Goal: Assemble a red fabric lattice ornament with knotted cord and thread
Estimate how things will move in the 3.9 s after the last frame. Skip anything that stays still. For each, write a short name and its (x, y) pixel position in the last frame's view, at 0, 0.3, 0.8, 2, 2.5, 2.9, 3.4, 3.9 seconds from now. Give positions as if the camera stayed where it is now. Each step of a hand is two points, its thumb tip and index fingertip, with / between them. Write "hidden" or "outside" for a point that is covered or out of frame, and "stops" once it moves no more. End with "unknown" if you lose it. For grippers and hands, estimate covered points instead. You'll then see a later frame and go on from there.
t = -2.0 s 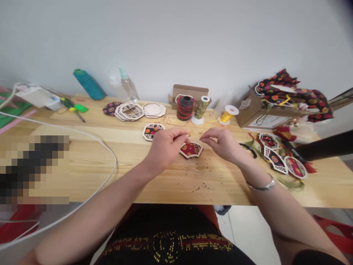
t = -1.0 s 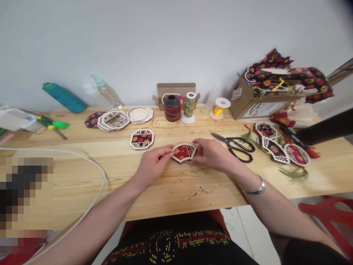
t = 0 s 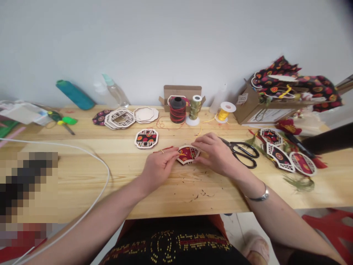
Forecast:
short yellow cord: (181, 153) (182, 155) hidden hidden (185, 160) hidden hidden hidden
left hand: (175, 156)/(182, 154) (175, 159)/(182, 156) (177, 160)/(183, 158) (176, 159)/(181, 157) (178, 161)/(184, 159) (182, 162)/(186, 159) stops
right hand: (194, 158)/(190, 146) (193, 156)/(188, 150) (194, 156)/(187, 151) (194, 157)/(188, 151) (198, 146)/(194, 145) stops

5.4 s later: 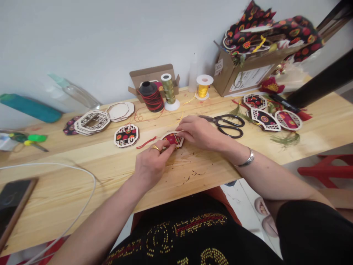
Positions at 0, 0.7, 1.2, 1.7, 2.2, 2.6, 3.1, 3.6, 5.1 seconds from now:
left hand: (165, 151)/(176, 144) (168, 149)/(172, 146) (168, 150)/(174, 147) (169, 149)/(174, 147) (169, 148)/(173, 147) (171, 147)/(174, 147) (171, 148)/(174, 146) (172, 149)/(175, 144) (174, 149)/(177, 148)
right hand: (178, 132)/(178, 136) (178, 133)/(178, 135) (179, 134)/(177, 137) (179, 143)/(177, 145) (179, 145)/(178, 147) stops

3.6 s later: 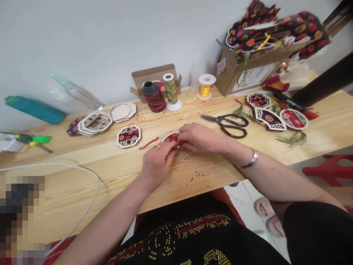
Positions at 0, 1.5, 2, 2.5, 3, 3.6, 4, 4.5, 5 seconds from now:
right hand: (181, 145)/(181, 147) (181, 145)/(182, 148) (182, 145)/(183, 146) (181, 147)/(183, 146) (183, 144)/(184, 148) (183, 140)/(187, 142) (180, 146)/(183, 146) (181, 145)/(183, 148) (181, 149)/(185, 152)

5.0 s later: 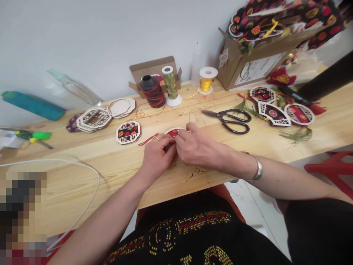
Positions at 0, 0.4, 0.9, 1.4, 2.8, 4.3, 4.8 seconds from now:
right hand: (180, 145)/(185, 148) (186, 132)/(189, 135) (184, 143)/(186, 141) (180, 141)/(182, 142) (184, 139)/(183, 138) (185, 138)/(183, 133) (184, 139)/(183, 134)

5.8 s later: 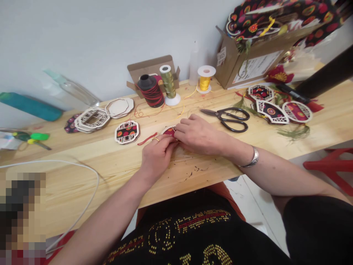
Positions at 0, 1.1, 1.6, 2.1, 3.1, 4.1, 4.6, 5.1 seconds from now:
right hand: (178, 138)/(180, 138) (181, 137)/(185, 140) (181, 136)/(184, 139) (181, 139)/(185, 139) (182, 137)/(187, 140) (184, 136)/(186, 137) stops

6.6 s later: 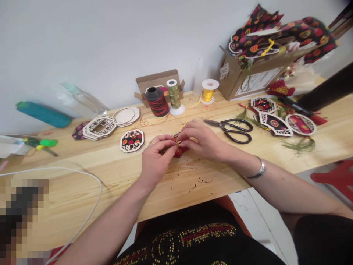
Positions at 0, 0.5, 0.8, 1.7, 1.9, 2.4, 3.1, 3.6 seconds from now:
right hand: (180, 142)/(179, 144) (183, 142)/(183, 147) (183, 141)/(184, 145) (182, 144)/(182, 150) (182, 144)/(183, 150) (183, 141)/(181, 145) (182, 145)/(183, 146) (189, 123)/(191, 128)

